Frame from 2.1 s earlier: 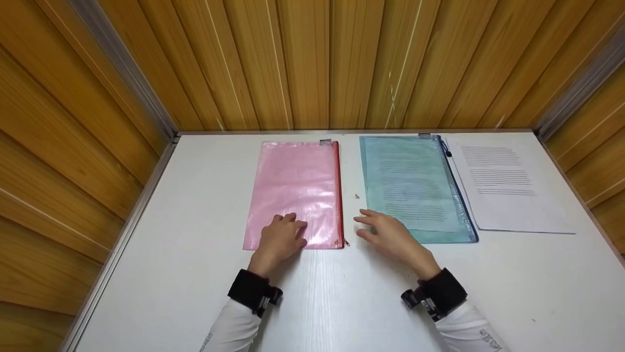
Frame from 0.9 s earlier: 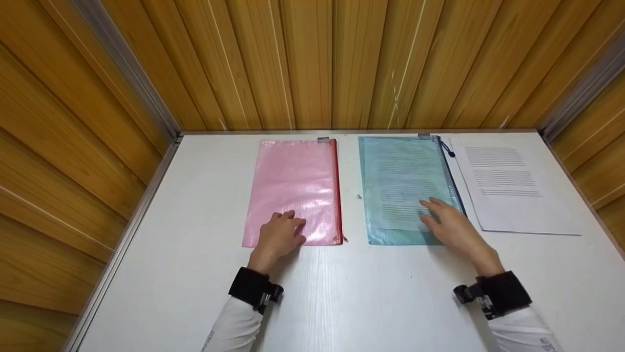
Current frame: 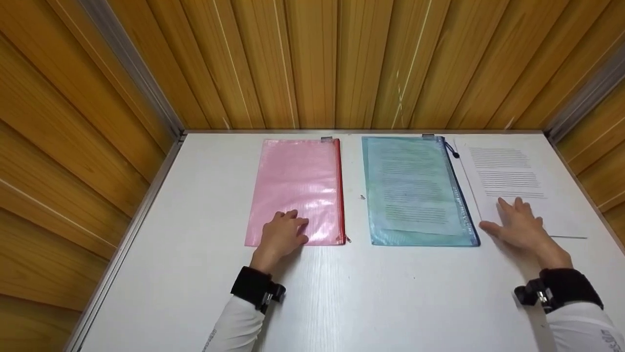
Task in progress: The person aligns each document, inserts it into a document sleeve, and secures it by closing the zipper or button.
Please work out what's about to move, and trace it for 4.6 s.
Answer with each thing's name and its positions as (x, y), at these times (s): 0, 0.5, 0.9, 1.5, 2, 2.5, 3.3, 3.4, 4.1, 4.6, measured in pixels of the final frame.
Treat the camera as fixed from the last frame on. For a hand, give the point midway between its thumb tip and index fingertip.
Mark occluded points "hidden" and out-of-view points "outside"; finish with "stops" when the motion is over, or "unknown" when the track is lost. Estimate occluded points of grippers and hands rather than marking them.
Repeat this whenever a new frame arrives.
stack of printed white sheets: (514, 187) (514, 187) (514, 190) (515, 190) (514, 189) (515, 189) (511, 186) (503, 186) (444, 185) (412, 193)
left hand: (312, 232) (311, 233) (312, 233) (312, 232) (312, 232) (312, 233) (312, 232) (313, 231) (333, 221) (346, 210)
right hand: (496, 214) (499, 217) (497, 215) (507, 212) (514, 215) (518, 216) (524, 203) (517, 203) (459, 203) (413, 214)

